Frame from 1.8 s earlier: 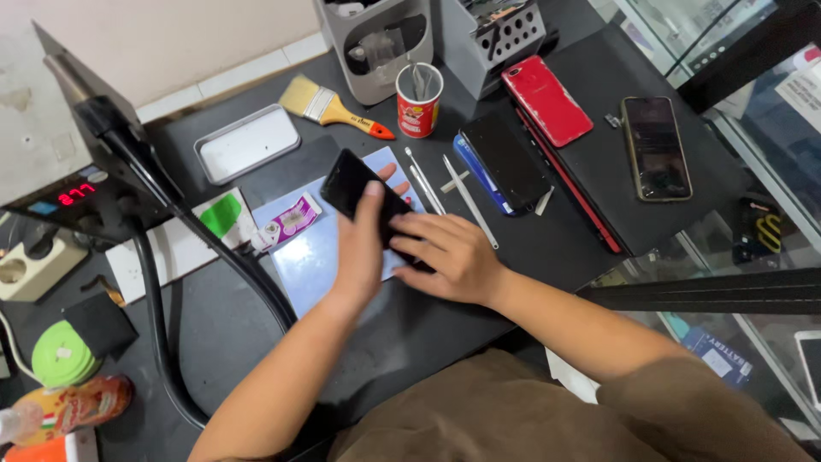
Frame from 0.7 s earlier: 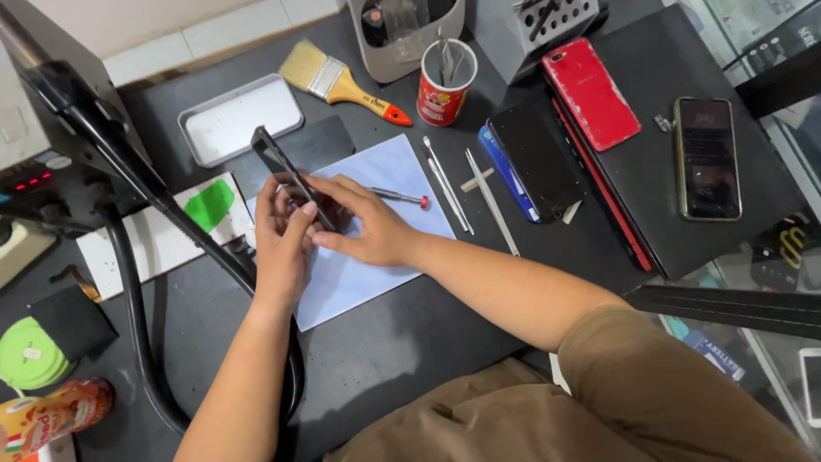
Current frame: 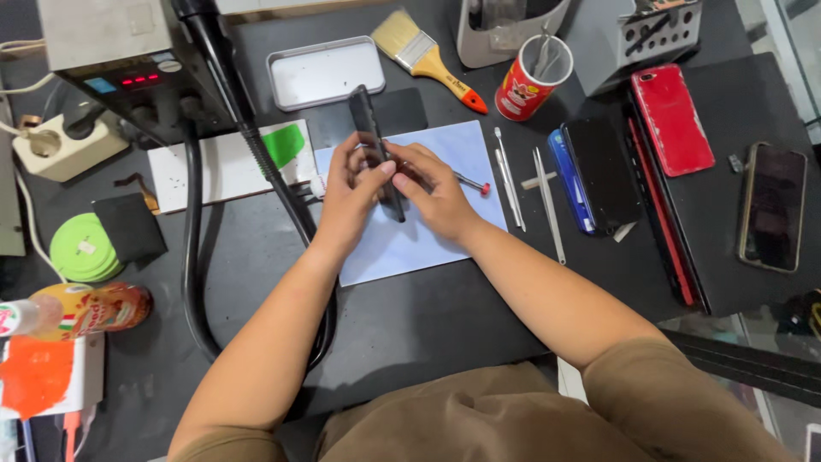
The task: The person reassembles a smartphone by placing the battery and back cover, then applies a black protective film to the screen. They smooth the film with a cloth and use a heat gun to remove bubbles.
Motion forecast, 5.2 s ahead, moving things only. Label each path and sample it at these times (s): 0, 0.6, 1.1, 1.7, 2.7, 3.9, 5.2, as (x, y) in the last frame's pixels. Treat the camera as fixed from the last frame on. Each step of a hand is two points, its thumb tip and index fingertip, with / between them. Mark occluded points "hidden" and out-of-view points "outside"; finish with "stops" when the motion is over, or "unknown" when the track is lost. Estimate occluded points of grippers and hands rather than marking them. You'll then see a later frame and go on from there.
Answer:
black smartphone: (377, 154) (378, 149) (406, 179) (491, 208) (390, 223) (338, 218) (313, 226)
left hand: (386, 170)/(370, 137) (385, 165)/(365, 127) (407, 188)/(398, 141) (497, 228)/(489, 175) (416, 247)/(372, 183) (333, 192)/(345, 176) (257, 196)/(329, 165)
right hand: (394, 181)/(382, 148) (398, 176)/(391, 156) (411, 199)/(418, 154) (513, 226)/(535, 171) (430, 230)/(426, 182) (515, 149)/(526, 139) (405, 128)/(395, 70)

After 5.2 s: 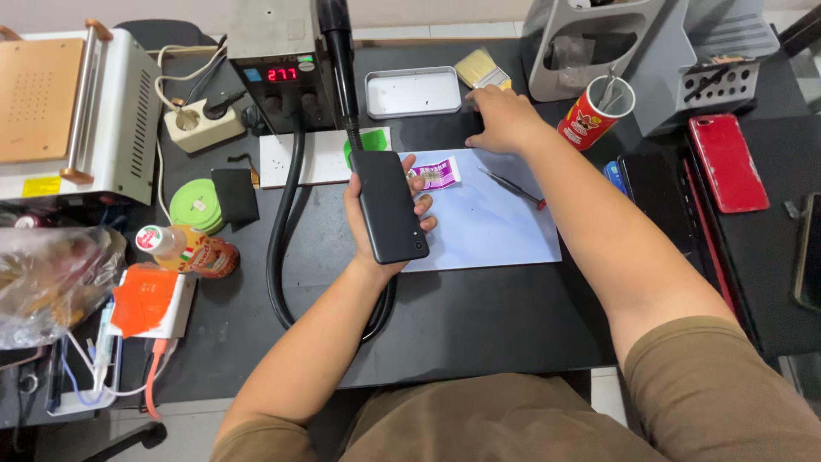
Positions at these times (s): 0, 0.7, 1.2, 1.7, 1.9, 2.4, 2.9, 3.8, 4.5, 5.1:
black smartphone: (390, 207) (391, 204) (391, 199) (413, 184) (417, 183) (412, 183) (415, 188) (407, 188) (406, 189) (408, 196)
black plastic film sheet: (434, 132) (462, 107) (544, 179) (535, 193) (538, 193) (539, 209) (540, 224) (526, 243) (507, 252) (490, 267)
left hand: (352, 173)/(413, 159) (354, 172)/(414, 157) (356, 165)/(412, 158) (425, 190)/(401, 155) (439, 196)/(401, 151) (437, 193)/(398, 161) (433, 195)/(411, 162) (436, 198)/(400, 165) (435, 197)/(393, 168) (425, 190)/(398, 169)
right hand: (472, 147)/(471, 99) (492, 118)/(490, 108) (500, 191)/(495, 188) (484, 199)/(474, 191) (484, 201)/(474, 194) (475, 216)/(477, 199) (473, 235)/(477, 215) (462, 231)/(466, 219) (459, 227)/(467, 220) (460, 224)/(466, 217)

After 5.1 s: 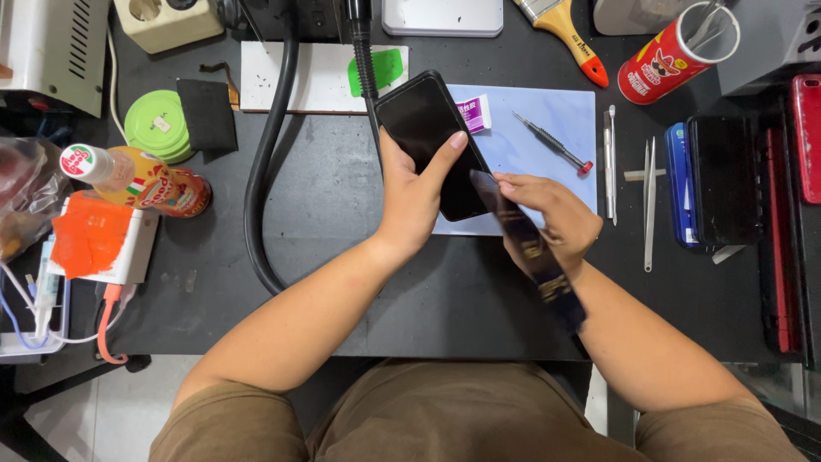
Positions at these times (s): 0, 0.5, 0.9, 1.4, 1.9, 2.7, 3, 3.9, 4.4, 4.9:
black smartphone: (435, 145) (442, 153) (444, 156) (443, 158) (442, 157) (457, 162) (470, 174) (479, 185) stops
black plastic film sheet: (530, 253) (515, 256) (526, 250) (530, 243) (515, 254) (532, 248) (555, 233) (639, 144) (672, 185) (602, 180)
left hand: (458, 140)/(425, 108) (460, 145)/(435, 117) (457, 148)/(432, 121) (455, 149)/(430, 119) (457, 148)/(433, 122) (474, 155)/(447, 128) (487, 168)/(460, 137) (510, 210)/(468, 137) (515, 215)/(480, 143) (504, 206)/(474, 137)
right hand: (498, 191)/(508, 184) (490, 202)/(504, 183) (501, 187)/(511, 182) (501, 187)/(512, 184) (498, 195)/(508, 182) (510, 187)/(519, 181) (511, 172)/(524, 172) (537, 141)/(554, 119) (550, 174)/(560, 160) (542, 156)/(550, 152)

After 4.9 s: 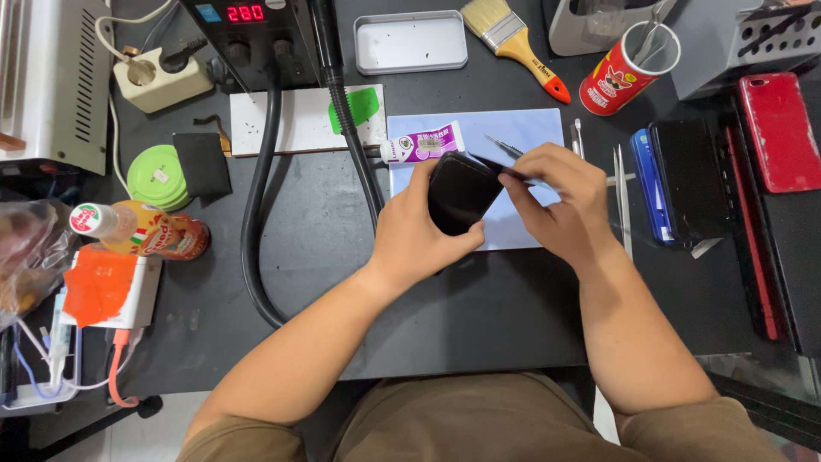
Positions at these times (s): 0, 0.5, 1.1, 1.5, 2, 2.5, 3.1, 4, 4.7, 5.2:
black smartphone: (458, 205) (460, 207) (461, 223) (461, 224) (458, 224) stops
black plastic film sheet: (564, 193) (546, 158) (543, 126) (540, 124) (519, 120) (500, 116) (519, 109) (517, 105) (539, 148) (530, 133)
left hand: (480, 225)/(445, 165) (477, 229)/(446, 163) (478, 245)/(456, 187) (478, 246)/(452, 188) (472, 249)/(445, 195) (470, 252)/(438, 204) (471, 249)/(441, 194) stops
right hand: (508, 176)/(514, 172) (490, 172)/(495, 162) (482, 169)/(480, 159) (480, 170)/(476, 158) (474, 170)/(472, 158) (470, 171)/(472, 162) (469, 167)/(469, 162) (466, 164)/(467, 160) (471, 170)/(475, 157) (466, 166)/(467, 150)

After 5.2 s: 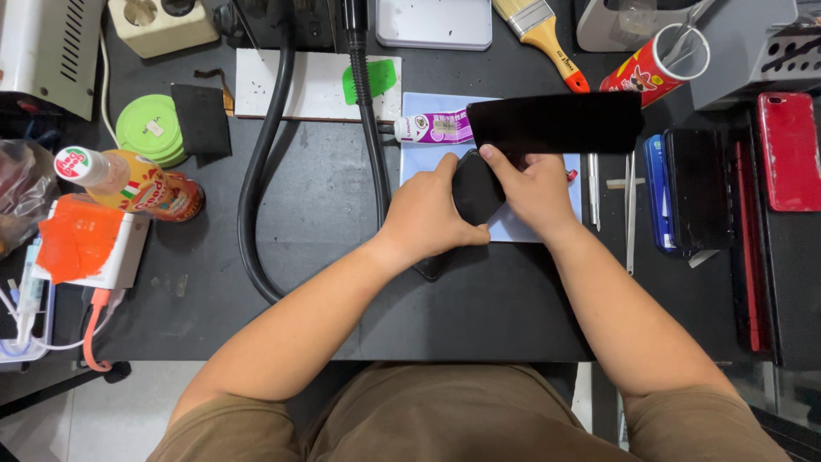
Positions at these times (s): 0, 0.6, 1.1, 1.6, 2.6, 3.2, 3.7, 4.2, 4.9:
black smartphone: (466, 209) (465, 209) (464, 213) (464, 215) (458, 222) (455, 223) (457, 226) (457, 229) (472, 237)
black plastic film sheet: (555, 123) (540, 96) (534, 94) (528, 91) (502, 98) (490, 106) (492, 99) (489, 101) (504, 109)
left hand: (482, 233)/(454, 179) (481, 235)/(451, 179) (479, 237)/(453, 184) (480, 235)/(454, 186) (477, 242)/(456, 182) (473, 242)/(455, 202) (476, 246)/(458, 191) (475, 250)/(461, 189) (489, 264)/(481, 191)
right hand: (486, 151)/(487, 135) (481, 150)/(478, 145) (482, 152)/(478, 142) (484, 153)/(475, 136) (484, 162)/(475, 149) (485, 166)/(470, 156) (481, 168)/(466, 160) (483, 171)/(472, 165) (486, 193)/(474, 179)

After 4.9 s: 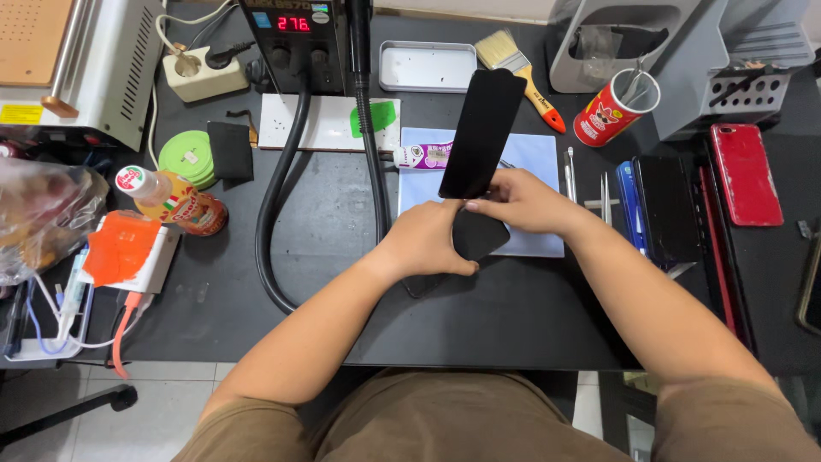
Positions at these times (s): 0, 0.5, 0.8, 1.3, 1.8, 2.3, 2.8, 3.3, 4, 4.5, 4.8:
black smartphone: (459, 246) (476, 176) (414, 158) (414, 157) (446, 184) (445, 187) stops
black plastic film sheet: (481, 133) (626, 122) (549, 193) (517, 231) (508, 269) (496, 282) (494, 284) (499, 279) (491, 289) stops
left hand: (475, 270)/(466, 207) (418, 160)/(441, 137) (429, 158)/(432, 146) (452, 180)/(418, 140) (468, 206)/(436, 173) (466, 209)/(436, 174) (463, 209)/(432, 174) (468, 217)/(438, 185) (464, 211)/(435, 178) stops
right hand: (471, 209)/(460, 197) (537, 174)/(536, 162) (457, 208)/(465, 190) (573, 179)/(570, 160) (467, 251)/(469, 250) (462, 251)/(466, 258) stops

